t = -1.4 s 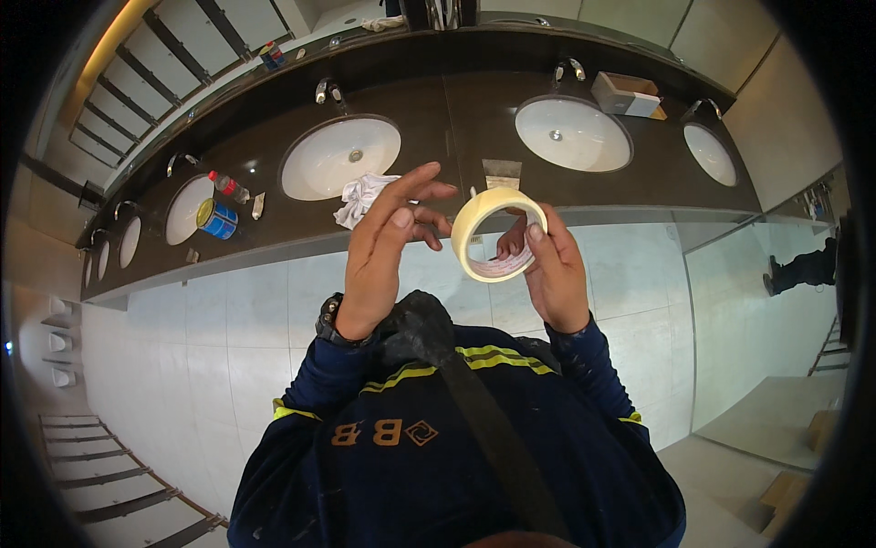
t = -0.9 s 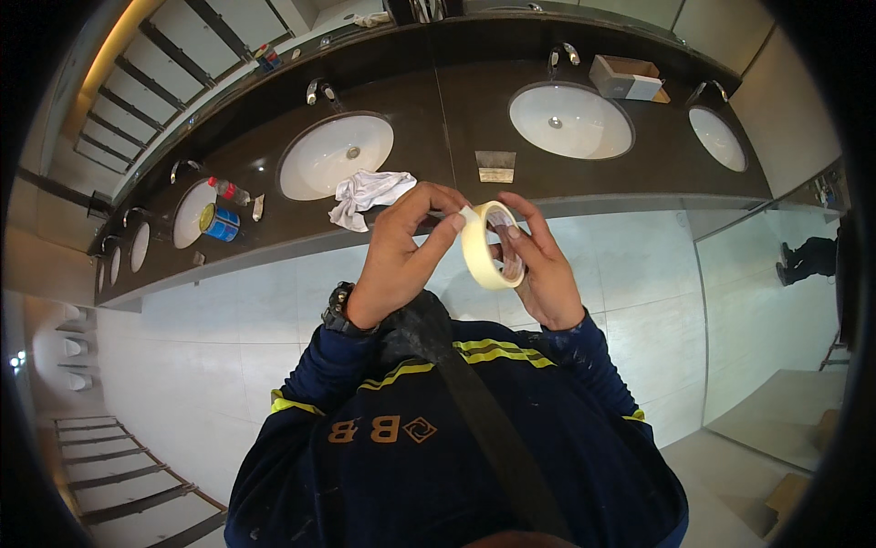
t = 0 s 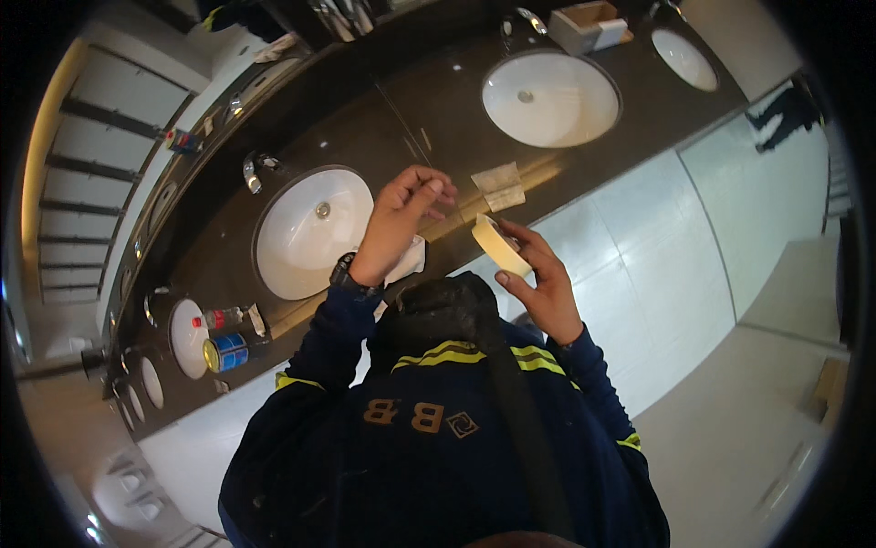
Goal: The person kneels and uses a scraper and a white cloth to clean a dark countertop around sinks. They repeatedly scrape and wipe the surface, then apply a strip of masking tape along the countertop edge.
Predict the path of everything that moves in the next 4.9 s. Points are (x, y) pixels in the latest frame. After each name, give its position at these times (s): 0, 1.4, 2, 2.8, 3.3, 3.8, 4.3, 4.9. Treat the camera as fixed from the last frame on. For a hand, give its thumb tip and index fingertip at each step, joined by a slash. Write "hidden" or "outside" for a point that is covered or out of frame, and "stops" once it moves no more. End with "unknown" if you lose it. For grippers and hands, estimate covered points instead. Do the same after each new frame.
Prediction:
roll of cream masking tape: (501, 247) (492, 275) (479, 274) (482, 270) (482, 269) (477, 264) (479, 275) (492, 299)
left hand: (436, 182)/(449, 179) (371, 92)/(365, 92) (373, 93)/(367, 93) (373, 93)/(367, 94) (373, 93)/(367, 91) (369, 99)/(371, 91) (374, 103)/(371, 95) (369, 99)/(369, 88)
right hand: (497, 279)/(501, 262) (486, 292)/(497, 284) (473, 301)/(486, 294) (477, 300)/(492, 290) (478, 299)/(491, 290) (475, 296)/(487, 287) (479, 294)/(489, 296) (490, 297)/(494, 306)

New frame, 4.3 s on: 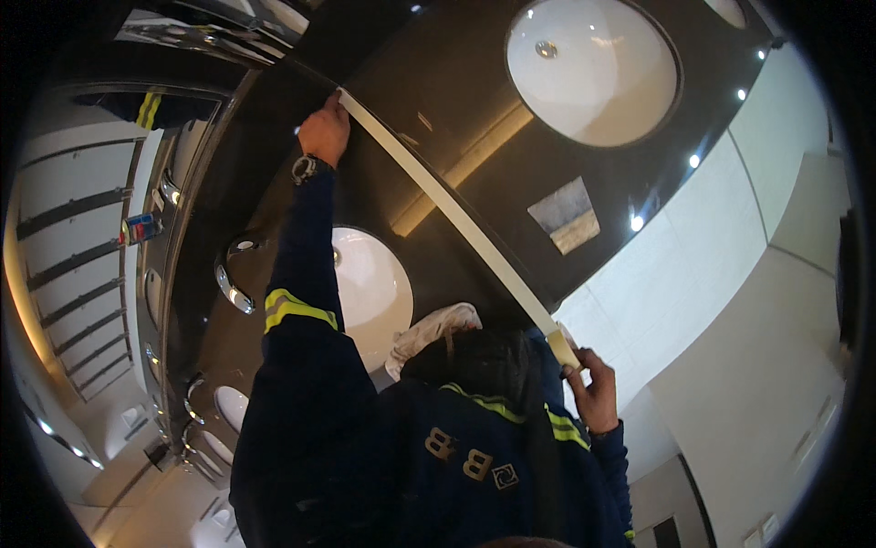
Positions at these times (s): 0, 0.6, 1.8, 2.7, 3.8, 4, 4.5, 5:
roll of cream masking tape: (563, 349) (565, 338) (567, 335) (558, 329) (554, 319) stops
left hand: (344, 107)/(336, 95) (336, 104)/(329, 87) (348, 113)/(339, 92) (359, 113)/(337, 91) (358, 114)/(336, 91) (358, 115)/(336, 91) (355, 117)/(335, 94) (363, 118)/(341, 96)
right hand: (564, 367)/(572, 361) (564, 341)/(567, 343) (565, 336)/(571, 334) (560, 330)/(557, 317) (555, 315)/(557, 320) stops

